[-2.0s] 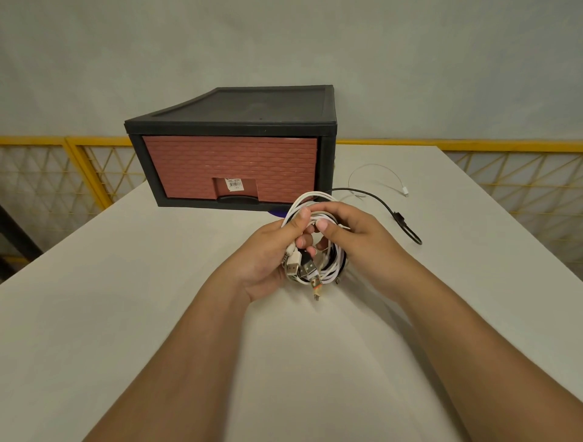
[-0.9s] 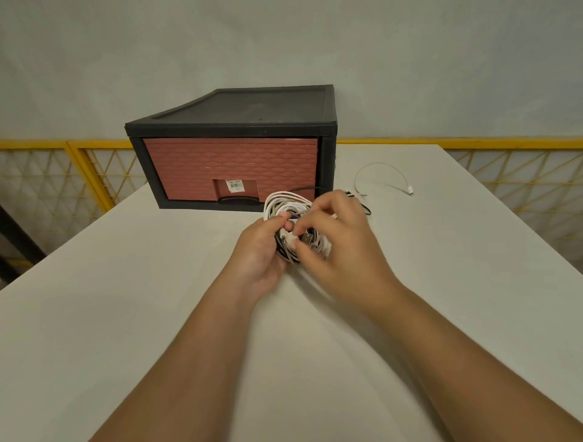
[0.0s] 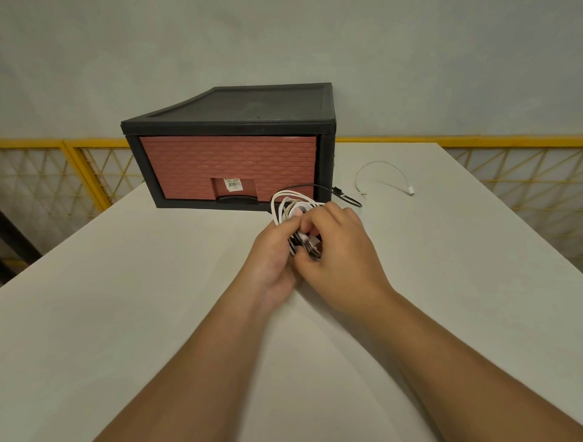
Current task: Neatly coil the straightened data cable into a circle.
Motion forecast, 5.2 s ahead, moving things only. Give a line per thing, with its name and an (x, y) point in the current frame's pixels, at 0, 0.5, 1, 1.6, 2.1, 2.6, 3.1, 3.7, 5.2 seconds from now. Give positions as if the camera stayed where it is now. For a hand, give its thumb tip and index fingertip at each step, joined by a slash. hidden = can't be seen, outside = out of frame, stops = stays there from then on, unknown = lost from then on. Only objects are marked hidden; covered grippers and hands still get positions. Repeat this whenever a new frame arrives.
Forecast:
bundle of white and black data cables: (297, 223) (304, 223) (307, 235) (316, 250) (302, 239) (295, 230) (280, 224) (283, 229) (308, 241)
left hand: (308, 216)/(316, 219) (313, 221)/(325, 209) (299, 208)/(312, 220) (314, 214)/(320, 237) (297, 204)/(305, 225) (281, 192)/(291, 213) (263, 188)/(277, 206) (267, 191)/(281, 211) (299, 202)/(307, 227)
right hand: (302, 245)/(303, 231) (305, 238)/(313, 227) (343, 211)/(340, 209) (340, 225)/(325, 217) (347, 222)/(354, 237) (351, 215)/(357, 235) (373, 196)/(375, 227) (395, 183)/(379, 195) (346, 205)/(336, 214)

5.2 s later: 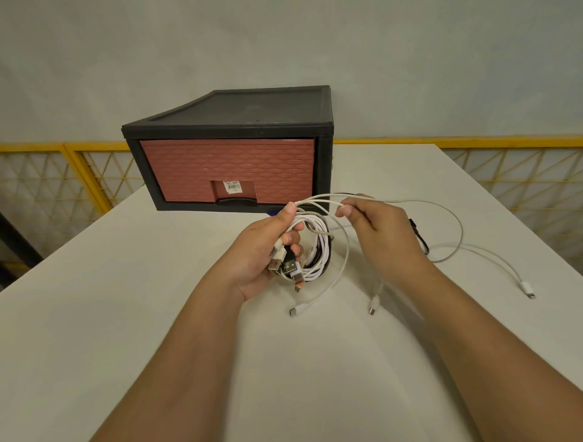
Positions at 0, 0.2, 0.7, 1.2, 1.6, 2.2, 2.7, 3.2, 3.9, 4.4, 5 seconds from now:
bundle of white and black data cables: (306, 242) (301, 238) (293, 233) (294, 233) (297, 236) (305, 241) (305, 241) (310, 245) (311, 246) (296, 230) (297, 226)
left hand: (297, 204)/(305, 228) (288, 198)/(301, 220) (276, 194)/(287, 216) (276, 194)/(289, 215) (283, 195)/(294, 218) (295, 200)/(307, 223) (284, 196)/(306, 224) (293, 199)/(308, 228) (304, 208)/(313, 226) (275, 195)/(287, 210) (273, 190)/(287, 206)
right hand: (344, 206)/(333, 216) (337, 213)/(329, 225) (329, 229)/(326, 245) (324, 230)/(321, 248) (317, 218)/(307, 222) (310, 228)/(322, 230) (307, 224)/(323, 229) (311, 230)/(327, 224) (312, 228)/(324, 223) (313, 220)/(315, 218) (314, 245)/(304, 237)

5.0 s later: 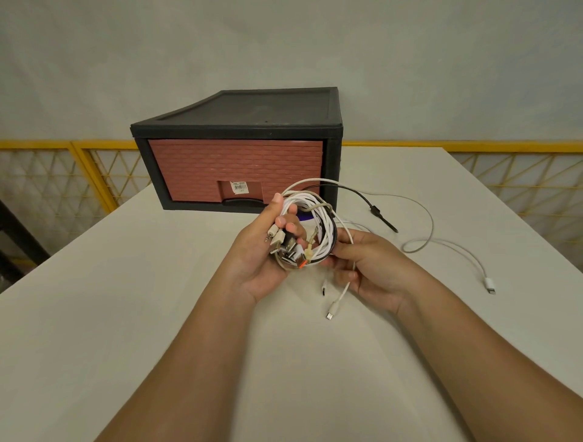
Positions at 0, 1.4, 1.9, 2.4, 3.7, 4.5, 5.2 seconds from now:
bundle of white and black data cables: (305, 229) (306, 230) (312, 235) (316, 245) (312, 239) (297, 225) (304, 226)
left hand: (282, 192)/(296, 208) (286, 193)/(297, 215) (297, 199)/(306, 217) (307, 205)/(316, 225) (297, 201)/(307, 220) (275, 193)/(288, 206) (282, 191)/(295, 207)
right hand: (322, 248)/(311, 240) (331, 222)/(326, 220) (338, 216)/(322, 191) (338, 210)/(328, 213) (340, 213)/(318, 223) (328, 240)/(320, 234) (330, 231)/(327, 234)

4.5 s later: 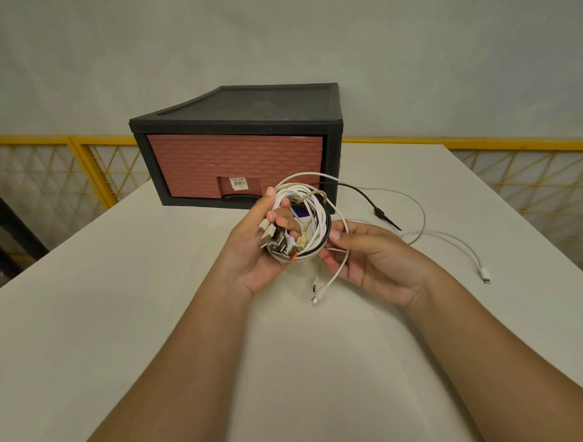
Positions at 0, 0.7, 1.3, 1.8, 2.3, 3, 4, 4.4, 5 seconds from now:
bundle of white and black data cables: (297, 221) (303, 221) (302, 222) (300, 220) (302, 222) (310, 230) (305, 226) stops
left hand: (274, 188)/(288, 202) (281, 186)/(295, 202) (281, 187)/(294, 203) (276, 187)/(291, 202) (281, 189)/(294, 204) (295, 193)/(306, 211) (284, 191)/(298, 207) (281, 192)/(290, 207) (280, 192)/(297, 208)
right hand: (328, 236)/(319, 230) (330, 227)/(327, 230) (325, 234)/(331, 233) (324, 239)/(327, 230) (326, 243)/(334, 239) (335, 237)/(339, 231) (331, 229)/(334, 225) (327, 240)/(332, 230) (330, 234)/(335, 226)

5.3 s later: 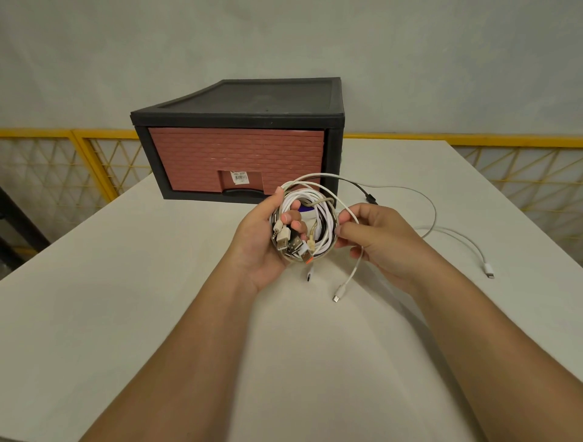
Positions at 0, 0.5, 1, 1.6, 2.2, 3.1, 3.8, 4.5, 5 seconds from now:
bundle of white and black data cables: (305, 223) (306, 225) (313, 229) (321, 244) (323, 249) (310, 228) (299, 222) (308, 228) (314, 234)
left hand: (283, 187)/(299, 204) (289, 191)/(301, 208) (296, 194)/(308, 211) (314, 205)/(322, 229) (318, 209)/(336, 230) (292, 196)/(305, 210) (278, 196)/(308, 201) (296, 195)/(311, 211) (305, 198)/(311, 218)
right hand: (334, 230)/(335, 224) (337, 219)/(333, 218) (342, 212)/(327, 193) (342, 215)/(333, 218) (338, 216)/(325, 210) (341, 203)/(337, 188) (297, 247)/(296, 218) (311, 223)/(313, 212) (343, 203)/(323, 211)

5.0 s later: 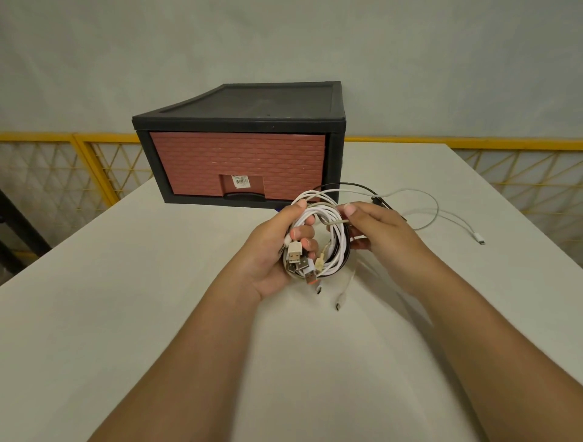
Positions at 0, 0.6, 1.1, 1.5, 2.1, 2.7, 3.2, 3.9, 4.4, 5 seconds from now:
left hand: (307, 202)/(313, 222) (304, 202)/(310, 221) (306, 203)/(309, 222) (303, 201)/(307, 220) (305, 201)/(310, 219) (305, 200)/(308, 219) (301, 199)/(305, 217) (295, 194)/(302, 213) (303, 200)/(310, 220) (313, 209)/(316, 230)
right hand: (345, 207)/(325, 215) (324, 241)/(315, 221) (319, 260)/(309, 227) (321, 275)/(307, 224) (313, 270)/(308, 222) (321, 230)/(309, 217) (335, 225)/(327, 228) (336, 222)/(327, 222) (320, 238)/(311, 224) (341, 213)/(336, 230)

